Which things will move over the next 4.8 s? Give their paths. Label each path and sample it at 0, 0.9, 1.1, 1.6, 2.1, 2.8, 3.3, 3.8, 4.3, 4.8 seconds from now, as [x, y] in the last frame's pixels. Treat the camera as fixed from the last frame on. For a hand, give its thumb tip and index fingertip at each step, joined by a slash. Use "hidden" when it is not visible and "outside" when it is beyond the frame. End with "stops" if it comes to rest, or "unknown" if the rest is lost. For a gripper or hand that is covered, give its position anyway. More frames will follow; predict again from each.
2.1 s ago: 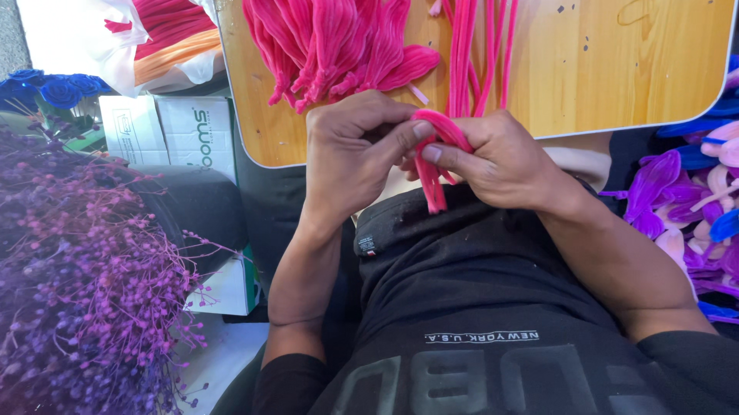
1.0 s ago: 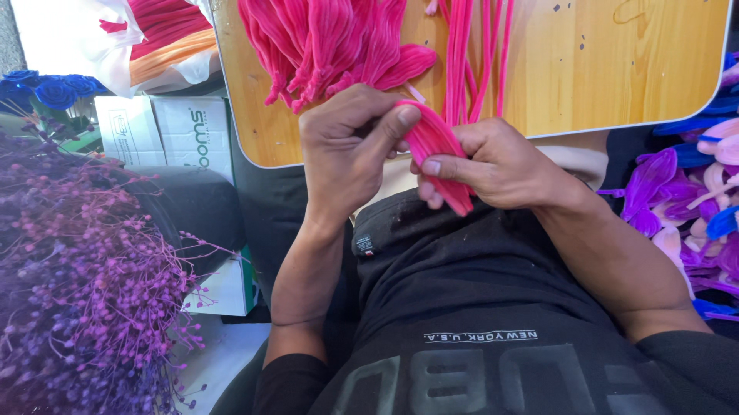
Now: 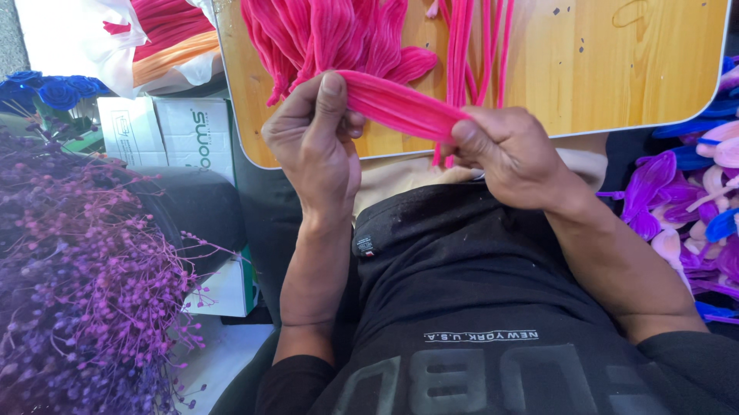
pink pipe cleaner bundle (petal): [402, 108] [422, 145] [434, 155] [444, 136] [410, 175] [416, 172] [416, 176] [407, 149] [445, 189] [432, 175]
left hand: [332, 80]/[345, 77] [366, 92]/[377, 97] [384, 96]/[392, 104] [390, 126]/[378, 105] [457, 166]/[456, 166] [442, 161]/[441, 163] [449, 171]/[442, 176] [427, 138]/[428, 131] [463, 187]/[468, 186] [457, 164]/[461, 155]
right hand: [457, 129]/[440, 154] [471, 183]/[463, 206] [469, 193]/[472, 222] [496, 150]/[507, 187] [468, 169]/[490, 198] [484, 156]/[483, 158] [474, 133]/[479, 144] [444, 150]/[443, 148] [471, 169]/[473, 176] [463, 167]/[458, 183]

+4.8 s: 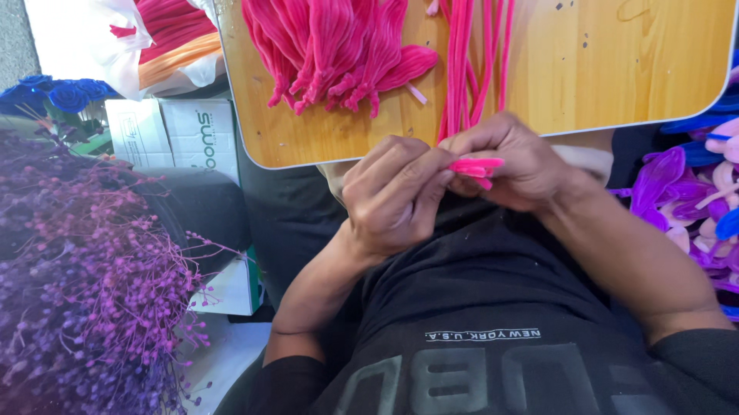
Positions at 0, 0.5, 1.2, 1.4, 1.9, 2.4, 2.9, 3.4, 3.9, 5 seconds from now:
pink pipe cleaner bundle (petal): [430, 175] [446, 150] [417, 166] [421, 172] [422, 173] [422, 173] [411, 174] [427, 186] [401, 172] [403, 171]
left hand: [452, 164]/[456, 155] [442, 147]/[443, 149] [430, 147]/[425, 145] [433, 151]/[430, 151] [427, 149]/[435, 146] [437, 148]/[437, 148] [442, 159]/[437, 149] [445, 173]/[459, 186] [421, 165]/[428, 167] [440, 163]/[443, 164]
right hand: [461, 167]/[456, 182] [452, 156]/[441, 139] [474, 158]/[475, 145] [457, 153]/[455, 137] [451, 160]/[439, 163] [463, 148]/[456, 130] [463, 145]/[462, 114] [471, 153]/[472, 139] [460, 148]/[460, 157] [455, 144]/[473, 162]

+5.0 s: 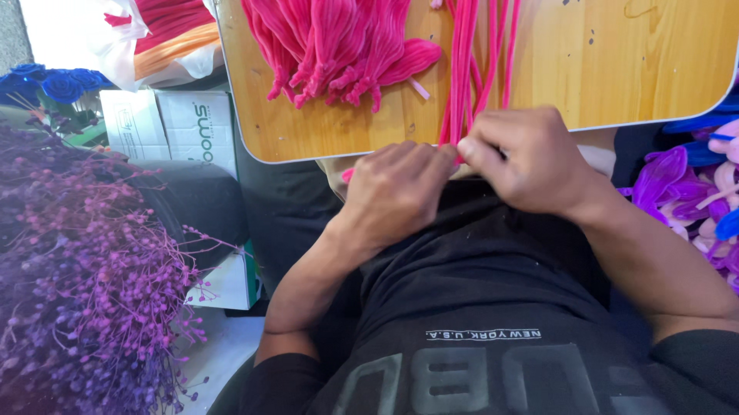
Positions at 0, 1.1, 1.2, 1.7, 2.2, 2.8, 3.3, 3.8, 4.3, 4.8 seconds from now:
pink pipe cleaner bundle (petal): [406, 167] [455, 50] [458, 60] [456, 67] [508, 101] [489, 103] [502, 110] [507, 112] [491, 124] [494, 129]
left hand: [444, 159]/[447, 160] [430, 149]/[408, 127] [451, 150]/[437, 130] [463, 147]/[464, 147] [461, 167]/[470, 172] [463, 167]/[459, 184] [468, 180]/[461, 196] [472, 182]/[458, 203] [451, 196]/[443, 216] [463, 193]/[471, 190]
right hand: [460, 140]/[477, 159] [484, 136]/[468, 145] [478, 145]/[460, 153] [460, 155]/[465, 165] [457, 146]/[408, 134] [430, 144]/[415, 151] [502, 100]/[458, 97] [506, 38]/[536, 108] outside [491, 67]/[441, 119]

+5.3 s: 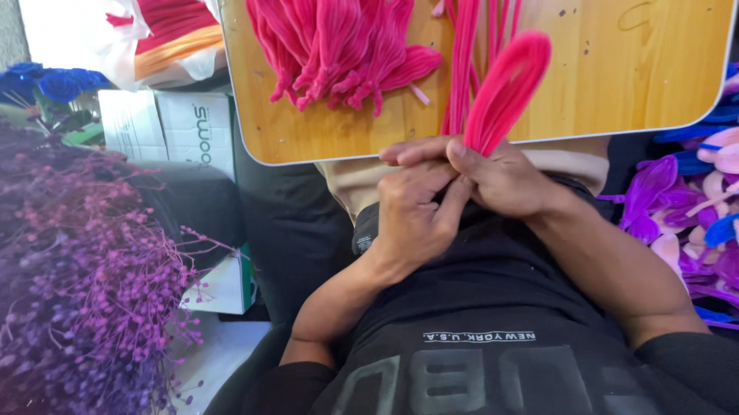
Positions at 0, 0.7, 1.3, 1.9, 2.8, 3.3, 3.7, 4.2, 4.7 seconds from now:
pink pipe cleaner bundle (petal): [506, 95] [516, 84] [498, 121] [510, 105] [464, 100] [472, 111] [449, 173] [439, 205] [424, 129]
left hand: [464, 169]/[471, 174] [468, 162]/[475, 179] [457, 193]/[442, 217] [473, 176]/[475, 180] [438, 171]/[444, 165] [450, 180]/[452, 178] [457, 158]/[459, 145] [475, 157]/[475, 180] [420, 101]/[403, 82]
right hand: [447, 147]/[400, 158] [475, 101]/[476, 152] outside [543, 11]/[456, 83] [543, 45]/[471, 32] [539, 46]/[511, 19] [457, 136]/[452, 112] [473, 154]/[455, 141] [430, 158]/[429, 182]

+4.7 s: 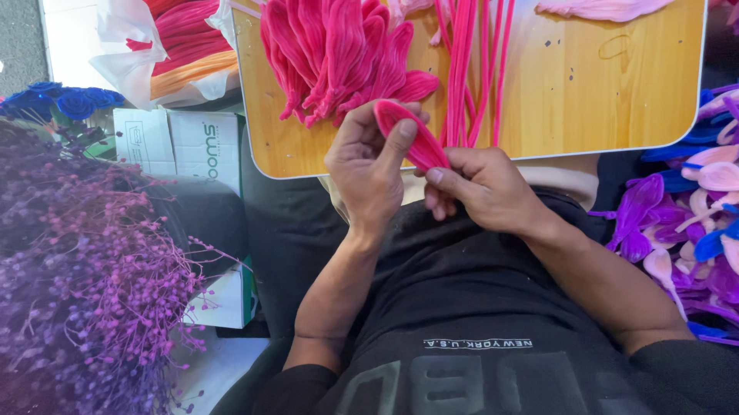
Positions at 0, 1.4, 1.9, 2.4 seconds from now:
pink pipe cleaner bundle (petal): [420, 145] [445, 173] [457, 191] [453, 172]
left hand: [416, 119]/[400, 102] [423, 132]/[418, 120] [433, 135]/[431, 140] [432, 134]/[427, 130]
right hand: [426, 173]/[425, 196] [452, 179]/[438, 177] [442, 160]/[445, 141] [449, 158]/[452, 136]

